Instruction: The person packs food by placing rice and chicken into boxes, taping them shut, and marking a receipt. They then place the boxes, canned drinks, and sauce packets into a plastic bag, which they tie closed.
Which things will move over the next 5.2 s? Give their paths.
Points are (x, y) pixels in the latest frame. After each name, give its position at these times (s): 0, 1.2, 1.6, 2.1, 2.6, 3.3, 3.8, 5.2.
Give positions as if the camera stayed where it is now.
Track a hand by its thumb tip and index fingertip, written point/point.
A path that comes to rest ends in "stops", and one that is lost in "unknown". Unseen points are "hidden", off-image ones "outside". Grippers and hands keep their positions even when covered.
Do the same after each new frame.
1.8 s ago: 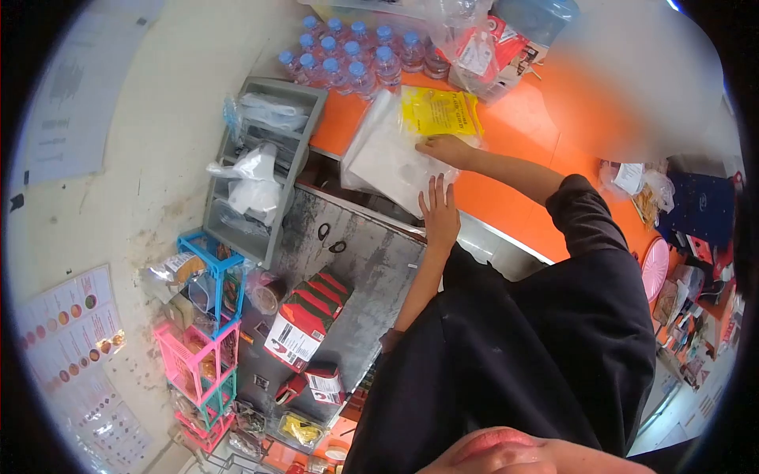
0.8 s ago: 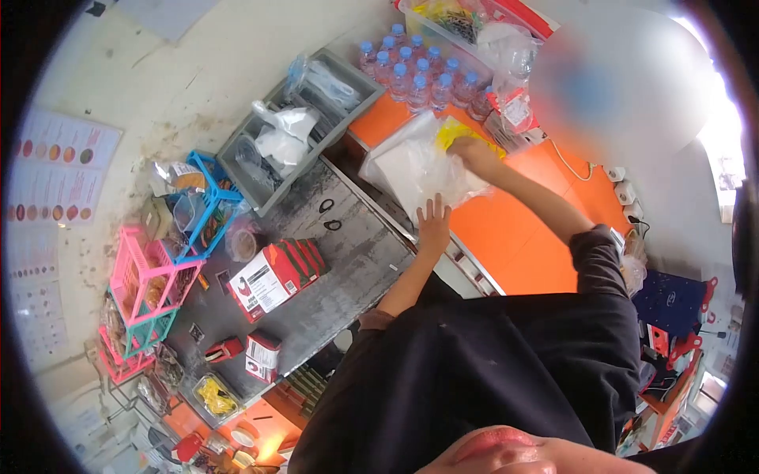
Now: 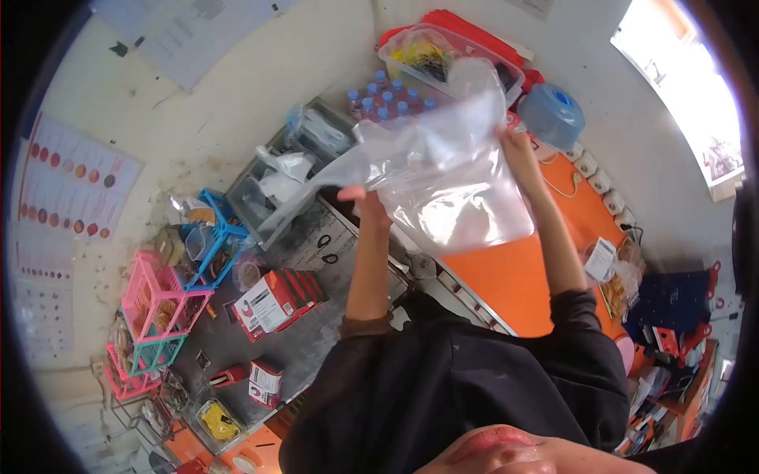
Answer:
clear plastic carrier bag: (441, 178) (317, 247) (246, 364) outside outside outside outside (339, 336)
red and white food box with receipt: (266, 305) (266, 305) (266, 305) (266, 305) (266, 305) hidden hidden (294, 362)
left hand: (348, 200)/(390, 162) (339, 253)/(334, 249) (244, 385)/(234, 390) outside outside outside outside (319, 367)/(297, 349)
right hand: (501, 125)/(499, 138) (346, 251)/(356, 245) (273, 348)/(255, 351) outside outside outside outside (292, 411)/(248, 390)

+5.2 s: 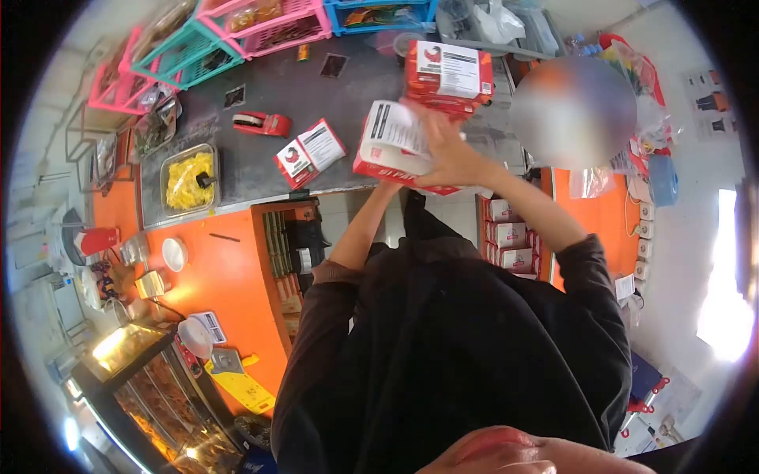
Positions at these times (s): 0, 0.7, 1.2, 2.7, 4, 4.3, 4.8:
clear plastic carrier bag: (486, 154) (422, 165) (405, 161) hidden hidden hidden (447, 126)
red and white food box with receipt: (403, 145) (432, 163) (419, 160) hidden hidden hidden (437, 150)
translucent blue dome lid: (663, 180) (663, 180) (663, 180) (653, 181) (634, 237) stops
silver drink can: hidden hidden hidden hidden (664, 199) (652, 236) (609, 196)
left hand: (426, 168)/(416, 135) (376, 171)/(385, 148) (366, 171)/(368, 143) (668, 165)/(670, 168) (673, 208)/(670, 195) (664, 232)/(674, 217) (477, 214)/(467, 209)
right hand: (418, 179)/(405, 107) (443, 188)/(427, 152) (430, 186)/(412, 146) (680, 207)/(675, 204) (666, 230)/(668, 239) (661, 242)/(658, 231) (623, 193)/(610, 179)

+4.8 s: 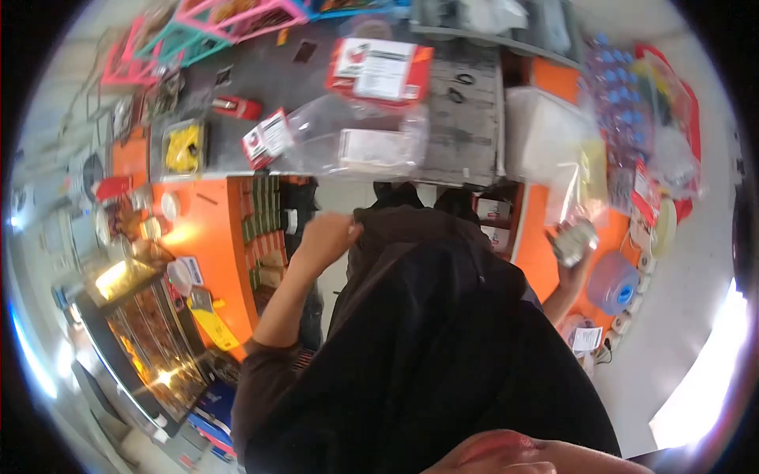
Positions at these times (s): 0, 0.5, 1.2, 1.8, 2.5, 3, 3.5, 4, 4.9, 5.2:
clear plastic carrier bag: (353, 136) (353, 140) (338, 139) (387, 119) (387, 119) (387, 119) (365, 143) (375, 139) stops
silver drink can: (573, 242) (304, 149) (330, 145) stops
small clear plastic packet: hidden hidden hidden hidden (507, 11) outside (400, 142) hidden hidden hidden
left hand: (364, 232)/(363, 223) (288, 162)/(286, 132) (282, 165)/(286, 136) (350, 192)/(371, 202) (362, 5)/(346, 7) (323, 83)/(323, 85) (283, 142)/(303, 106) (283, 145)/(308, 116) (376, 132)/(382, 119) (396, 128)/(396, 117)
right hand: (586, 248)/(580, 222) (296, 164)/(291, 136) (405, 143)/(386, 124) (494, 207)/(484, 211) (514, 13)/(515, 11) outside (349, 135)/(351, 135) (370, 127)/(365, 116) (387, 128)/(384, 122) (403, 139)/(400, 132)

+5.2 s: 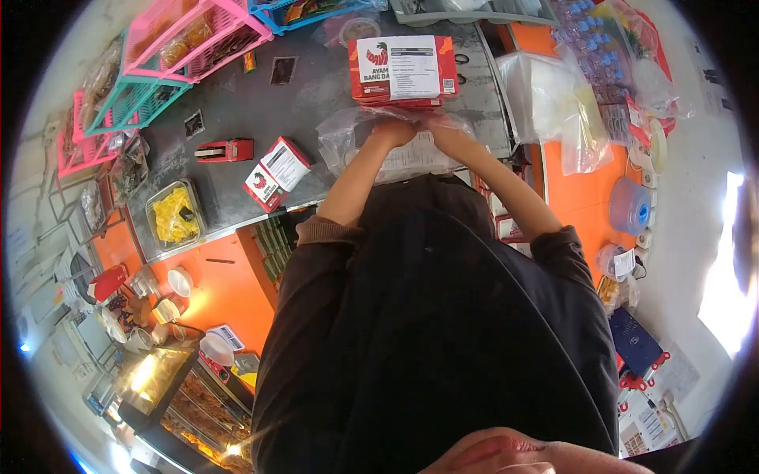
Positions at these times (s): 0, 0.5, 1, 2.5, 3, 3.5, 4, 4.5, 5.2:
clear plastic carrier bag: (391, 142) (395, 146) (416, 140) (387, 163) (454, 223) (497, 153) (500, 118) (478, 118) (473, 109)
red and white food box with receipt: (417, 154) (417, 154) (417, 154) (417, 147) (426, 176) (476, 124) (515, 113) (508, 112) (501, 110)
silver drink can: (356, 161) (356, 161) hidden (359, 160) (394, 139) (431, 119) (468, 101) hidden hidden
thin plastic tie: hidden hidden hidden hidden hidden hidden hidden (408, 3) (494, 123)
left hand: (419, 124)/(410, 114) (404, 137)/(392, 133) (366, 136)/(354, 125) (402, 171)/(400, 155) (433, 191)/(440, 179) (526, 154)/(530, 144) (484, 134)/(483, 127) (479, 149)/(474, 146) (486, 106)/(481, 112)
right hand: (431, 134)/(425, 128) (448, 181)/(457, 167) (489, 145)/(482, 135) (375, 172)/(377, 150) (381, 186)/(377, 181) (518, 176)/(516, 169) (440, 5)/(440, 6) (406, 4)/(408, 2) (503, 124)/(505, 119)

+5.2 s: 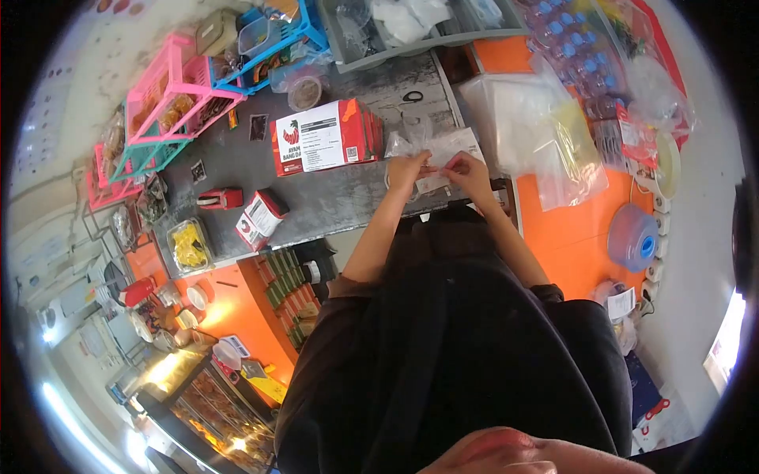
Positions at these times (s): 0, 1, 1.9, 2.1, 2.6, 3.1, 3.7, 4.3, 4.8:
clear plastic carrier bag: (425, 152) (432, 149) (433, 147) (432, 148) (433, 159) (432, 169) (612, 245) hidden hidden
red and white food box with receipt: (448, 158) (448, 158) (448, 158) (448, 158) (448, 158) (453, 159) (618, 250) hidden hidden
left hand: (427, 152)/(426, 158) (426, 160)/(423, 160) (425, 160)/(421, 157) (426, 164)/(422, 159) (422, 166)/(423, 154) (417, 188)/(405, 159) (513, 197)/(522, 198) (515, 149)/(516, 137) (516, 148)/(522, 137)
right hand: (445, 170)/(448, 165) (435, 172)/(449, 162) (437, 167)/(456, 158) (437, 167)/(456, 159) (441, 160)/(437, 145) (434, 173)/(438, 151) (623, 243)/(631, 244) unknown

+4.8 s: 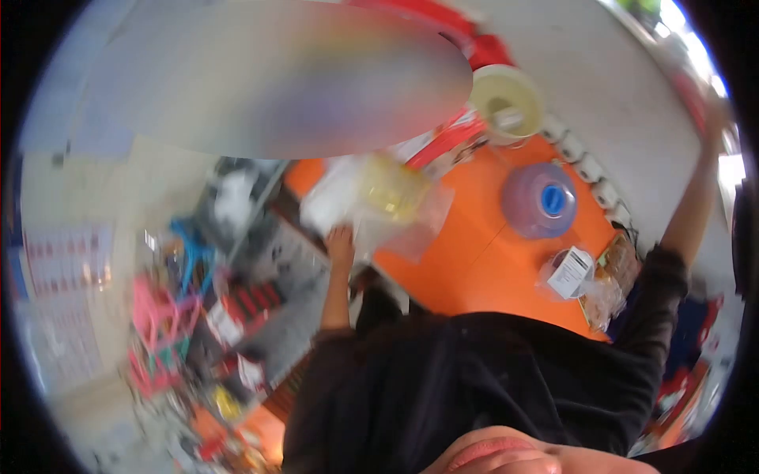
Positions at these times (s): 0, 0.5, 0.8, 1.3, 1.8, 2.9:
clear plastic carrier bag: hidden (349, 208) (364, 213) (342, 191) (346, 197) (404, 397)
plastic bag pack with yellow label: (401, 199) (401, 199) (377, 187) (381, 177) (372, 179) (304, 357)
left hand: (349, 239)/(349, 227) (341, 233)/(339, 229) (339, 206)/(336, 201) (334, 172)/(333, 168) (331, 178)/(331, 172) (295, 388)/(309, 363)

